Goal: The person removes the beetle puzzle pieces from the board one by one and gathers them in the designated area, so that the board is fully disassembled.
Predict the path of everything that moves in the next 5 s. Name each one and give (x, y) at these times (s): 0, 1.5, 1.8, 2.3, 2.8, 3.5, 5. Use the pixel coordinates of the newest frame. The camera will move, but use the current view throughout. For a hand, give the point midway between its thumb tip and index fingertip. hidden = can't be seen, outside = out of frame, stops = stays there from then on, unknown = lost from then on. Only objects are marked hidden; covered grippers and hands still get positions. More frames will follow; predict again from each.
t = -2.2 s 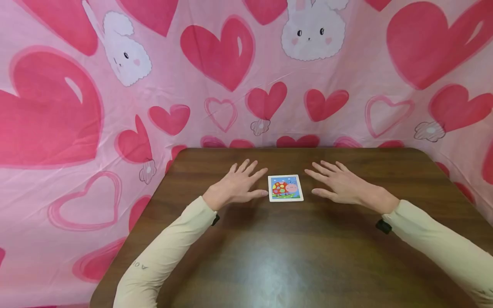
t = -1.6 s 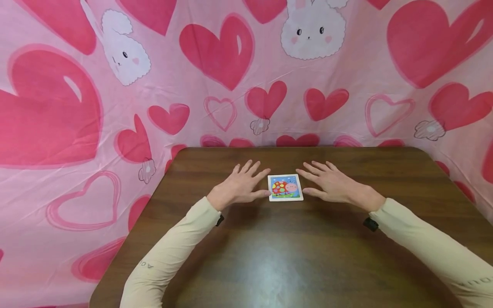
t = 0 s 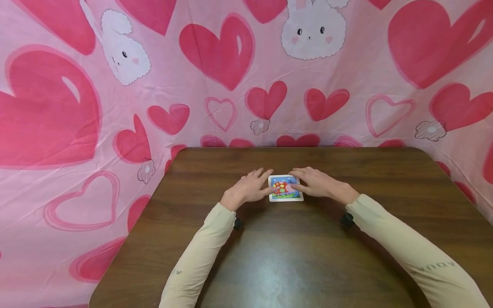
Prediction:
left hand: (275, 180) (273, 188) (274, 191) stops
right hand: (291, 182) (282, 180) (281, 181) (279, 183) (278, 182) (278, 182) (275, 179)

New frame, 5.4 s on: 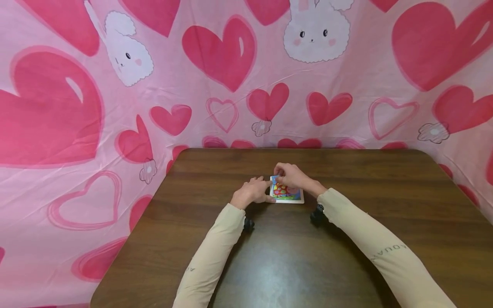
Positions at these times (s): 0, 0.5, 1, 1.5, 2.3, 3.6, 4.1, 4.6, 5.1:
blue puzzle piece with red and yellow corner: (276, 181) (279, 180) (285, 179) (294, 178) (308, 179) (324, 183) stops
right hand: (277, 178) (280, 178) (286, 176) (294, 175) (310, 176) (326, 181) (324, 178) (314, 176) (303, 175)

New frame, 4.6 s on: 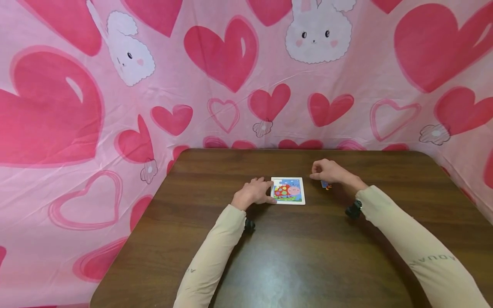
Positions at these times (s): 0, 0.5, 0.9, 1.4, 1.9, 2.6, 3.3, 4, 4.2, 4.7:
right hand: (315, 177) (304, 176) (294, 180) (290, 181) (288, 184) stops

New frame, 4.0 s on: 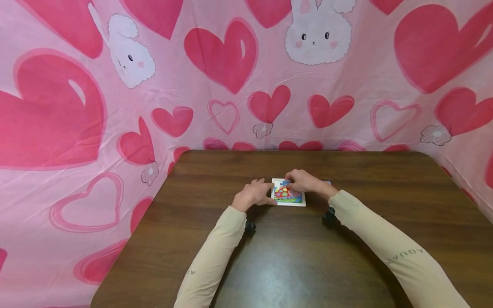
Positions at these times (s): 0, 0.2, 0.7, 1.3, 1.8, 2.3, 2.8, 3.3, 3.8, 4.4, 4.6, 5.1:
blue puzzle piece with side tabs: (286, 183) (286, 183) (286, 182) (297, 179) (310, 179) (322, 181) (327, 183) (334, 183) (339, 185) (340, 187) (346, 187) (346, 187)
right hand: (287, 187) (286, 187) (286, 185) (300, 182) (312, 182) (324, 182) (330, 183) (339, 183) (344, 185) (348, 185) (343, 185) (323, 183)

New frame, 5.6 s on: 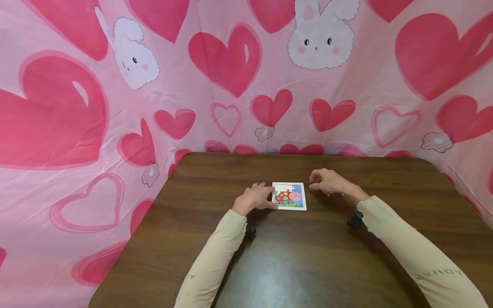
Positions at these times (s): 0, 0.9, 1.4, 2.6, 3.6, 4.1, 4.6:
blue corner puzzle piece with white spot: (297, 188) (297, 188) (296, 188) (297, 187) (309, 184) (319, 184) (329, 184)
right hand: (312, 186) (301, 190) (300, 192) (299, 187) (312, 182) (322, 181) (332, 181)

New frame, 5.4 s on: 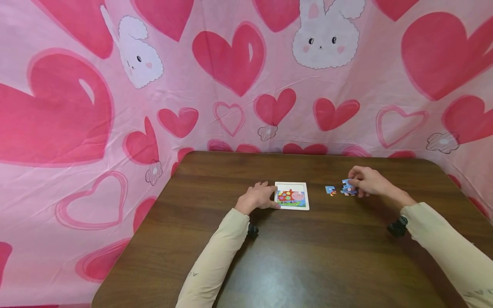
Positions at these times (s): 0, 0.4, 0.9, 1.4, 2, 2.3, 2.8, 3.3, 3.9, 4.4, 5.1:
blue corner puzzle piece with white spot: (347, 184) (356, 184) (363, 190) (364, 192) stops
right hand: (352, 181) (359, 181) (368, 187) (369, 189) (369, 191) (367, 187) (350, 184) (332, 182) (318, 181) (305, 184) (292, 189)

